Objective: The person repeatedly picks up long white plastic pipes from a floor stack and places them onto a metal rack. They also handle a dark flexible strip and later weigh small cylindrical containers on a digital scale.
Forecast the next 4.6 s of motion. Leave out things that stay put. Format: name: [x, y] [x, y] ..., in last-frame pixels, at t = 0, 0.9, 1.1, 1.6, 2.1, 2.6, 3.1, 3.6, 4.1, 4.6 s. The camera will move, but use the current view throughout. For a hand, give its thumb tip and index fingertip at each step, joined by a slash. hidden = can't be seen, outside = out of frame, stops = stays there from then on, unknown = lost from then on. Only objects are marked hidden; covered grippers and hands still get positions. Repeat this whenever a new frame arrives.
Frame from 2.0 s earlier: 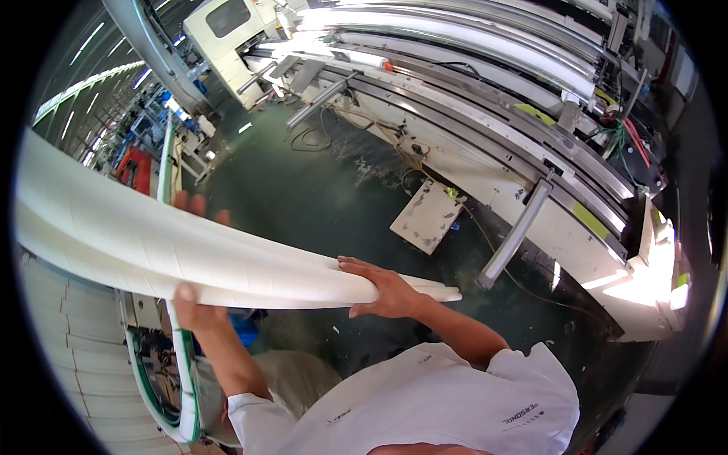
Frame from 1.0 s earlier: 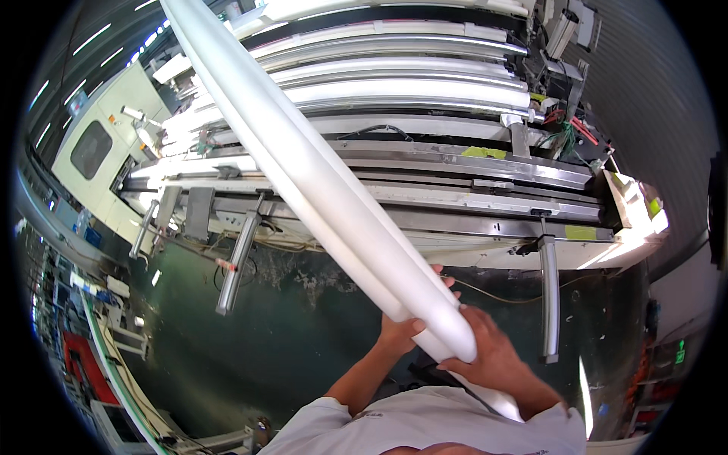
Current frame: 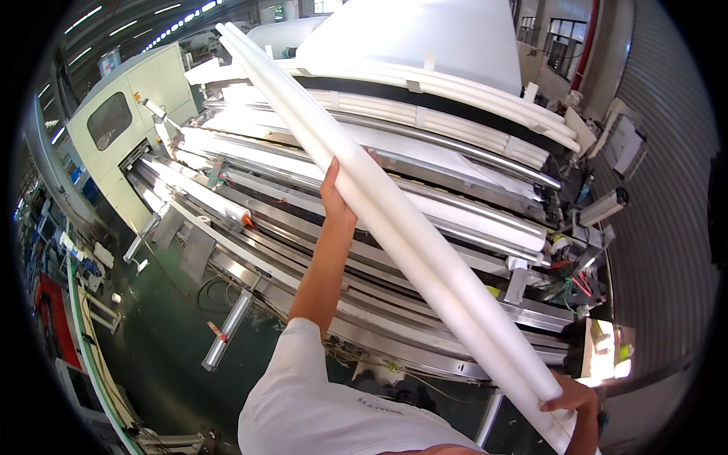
bundle of long white pipes: [392, 222] [419, 65] [422, 64] [434, 66] [436, 63] [429, 69] [429, 69] [429, 69] hidden hidden
long white pipe: hidden [313, 250] [305, 259] [311, 255] [319, 250] [338, 224] [355, 196] [407, 118] [420, 65] [446, 58]
left hand: [336, 160]/[359, 147] [333, 246]/[321, 242] [319, 253]/[303, 244] [316, 251]/[296, 236] [324, 246]/[303, 229] [343, 219]/[323, 202] [359, 189]/[350, 171] [349, 75]/[353, 77] [393, 60]/[395, 67] [280, 334]/[275, 330]
right hand: [541, 414]/[536, 373] [486, 108]/[482, 83] [490, 105]/[485, 82] [485, 95]/[481, 78] [472, 84]/[471, 71] [492, 108]/[498, 94] [502, 127]/[504, 112] [569, 259]/[565, 227] [589, 139]/[587, 117] [481, 75]/[481, 66]

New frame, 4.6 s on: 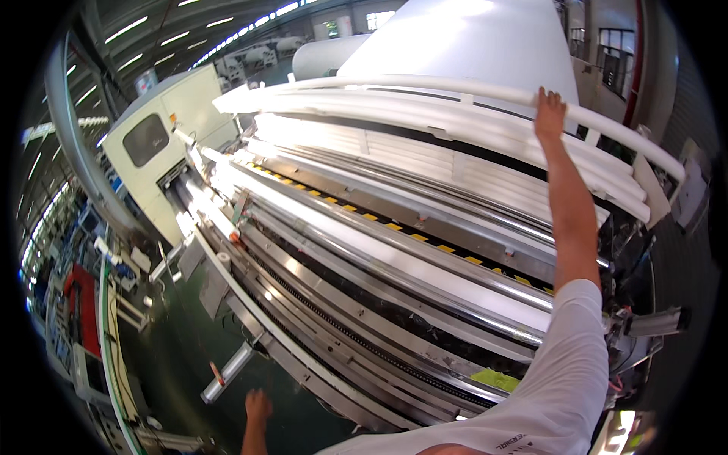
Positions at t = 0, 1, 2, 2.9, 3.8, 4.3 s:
dark rod with orange handle: [182, 301] [182, 301] [180, 324] [216, 349] [278, 287] [279, 283]
left hand: [268, 398]/[266, 392] [298, 453]/[301, 451] outside [232, 326]/[237, 333] [339, 267]/[338, 278] [333, 268]/[332, 280]
right hand: [524, 112]/[525, 99] [370, 439]/[368, 431] [233, 374]/[234, 363] [275, 454]/[282, 453] [291, 412]/[298, 413] [292, 415]/[299, 414]

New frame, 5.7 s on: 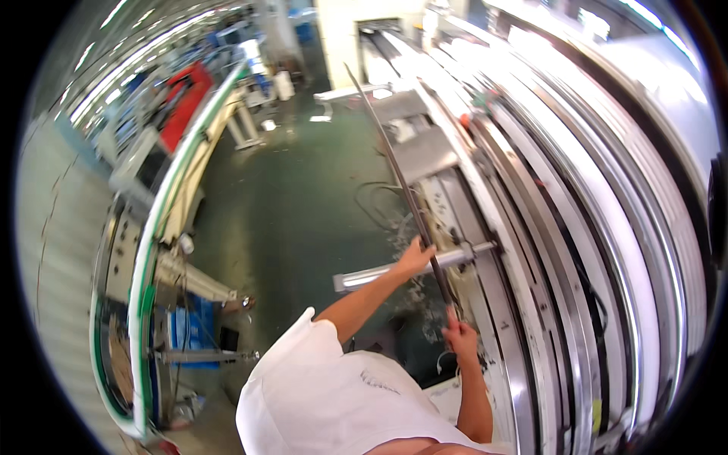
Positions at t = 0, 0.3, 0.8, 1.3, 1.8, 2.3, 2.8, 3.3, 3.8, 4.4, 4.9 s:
dark rod with orange handle: [407, 196] [371, 194] [359, 197] stops
left hand: [442, 248]/[434, 242] [280, 330]/[282, 335] [266, 362]/[269, 364] [332, 438]/[333, 436] outside unknown
right hand: [449, 329]/[452, 333] [403, 300]/[405, 299] [332, 442]/[337, 444] outside outside outside unknown

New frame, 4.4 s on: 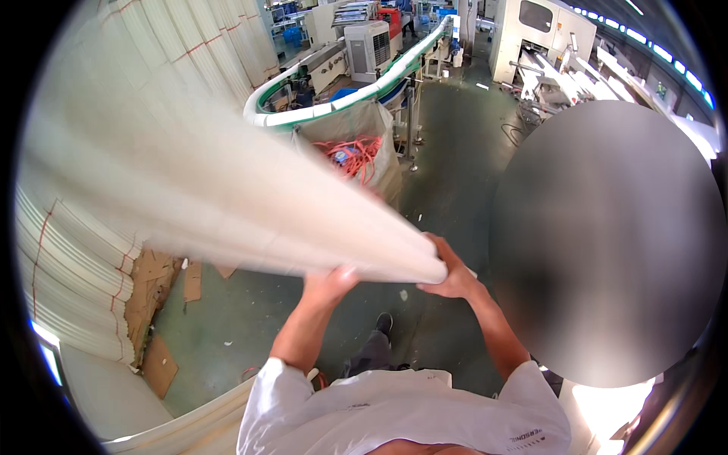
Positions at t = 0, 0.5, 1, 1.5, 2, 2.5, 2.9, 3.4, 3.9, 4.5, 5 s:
bundle of long white pipes: [330, 233] [582, 148] [563, 148] [600, 112] [636, 88] [645, 82] [667, 97] [689, 129] [697, 144] [687, 125] hidden
long white pipe: hidden hidden hidden hidden hidden hidden [651, 113] [615, 105] [615, 105] [655, 122] [680, 114]
left hand: [354, 266]/[340, 211] [584, 143]/[584, 109] [552, 172]/[553, 174] [595, 116]/[608, 134] [631, 95]/[640, 109] [639, 89]/[647, 100] [645, 86]/[645, 91] [616, 99]/[616, 102] [614, 94]/[614, 98] [653, 115]/[654, 118] [672, 104]/[674, 110]
right hand: [421, 286]/[425, 237] [527, 242]/[539, 232] [530, 207]/[542, 205] [572, 179]/[596, 191] [642, 165]/[653, 178] [666, 174]/[670, 191] [693, 149]/[700, 150] [699, 161]/[704, 150] unknown

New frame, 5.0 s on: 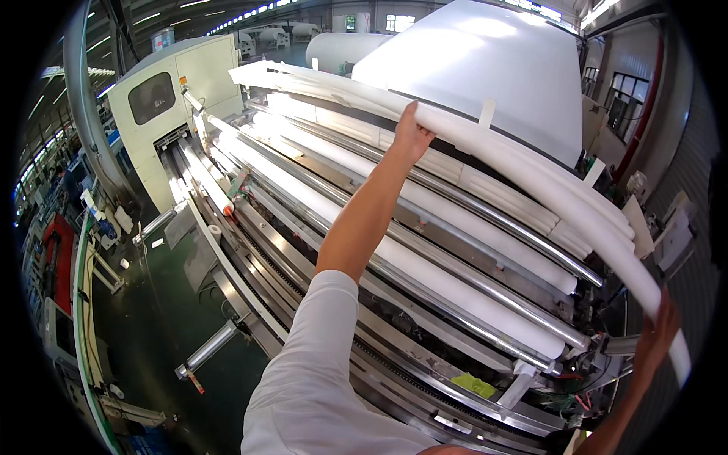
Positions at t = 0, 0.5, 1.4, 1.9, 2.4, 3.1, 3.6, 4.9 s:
long white pipe: [466, 134] [507, 118] hidden hidden hidden hidden hidden hidden
left hand: [414, 104]/[421, 108] [265, 303]/[269, 301] outside outside outside unknown
right hand: [650, 315]/[662, 288] [533, 139]/[536, 124] [319, 444]/[310, 438] outside outside unknown

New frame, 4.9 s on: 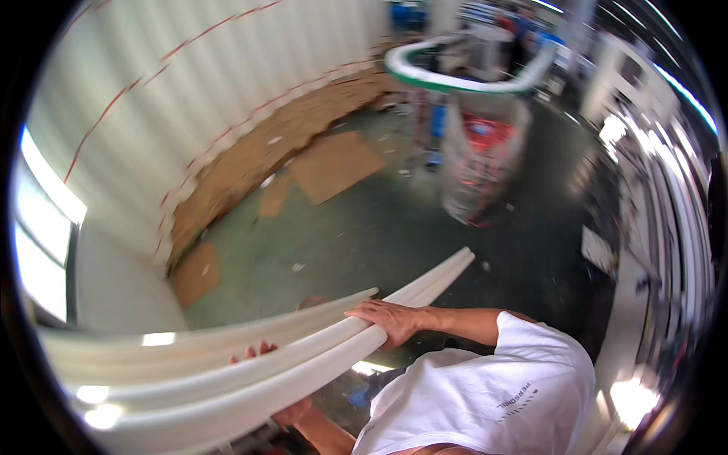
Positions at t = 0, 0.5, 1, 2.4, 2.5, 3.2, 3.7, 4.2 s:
bundle of long white pipes: [296, 370] [523, 186] [666, 178] [688, 182] [694, 178] [710, 170] hidden hidden
long white pipe: hidden hidden hidden hidden hidden hidden [698, 190] [684, 179]
left hand: [263, 409]/[236, 359] [589, 193]/[576, 162] [667, 174]/[667, 166] [684, 183]/[687, 196] [689, 178]/[693, 192] [705, 177]/[708, 186] [702, 186]/[701, 190] [685, 178]/[685, 180]
right hand: [376, 345]/[349, 311] [565, 246]/[576, 214] [623, 230]/[630, 227] [672, 224]/[681, 238] [680, 224]/[688, 237] unknown

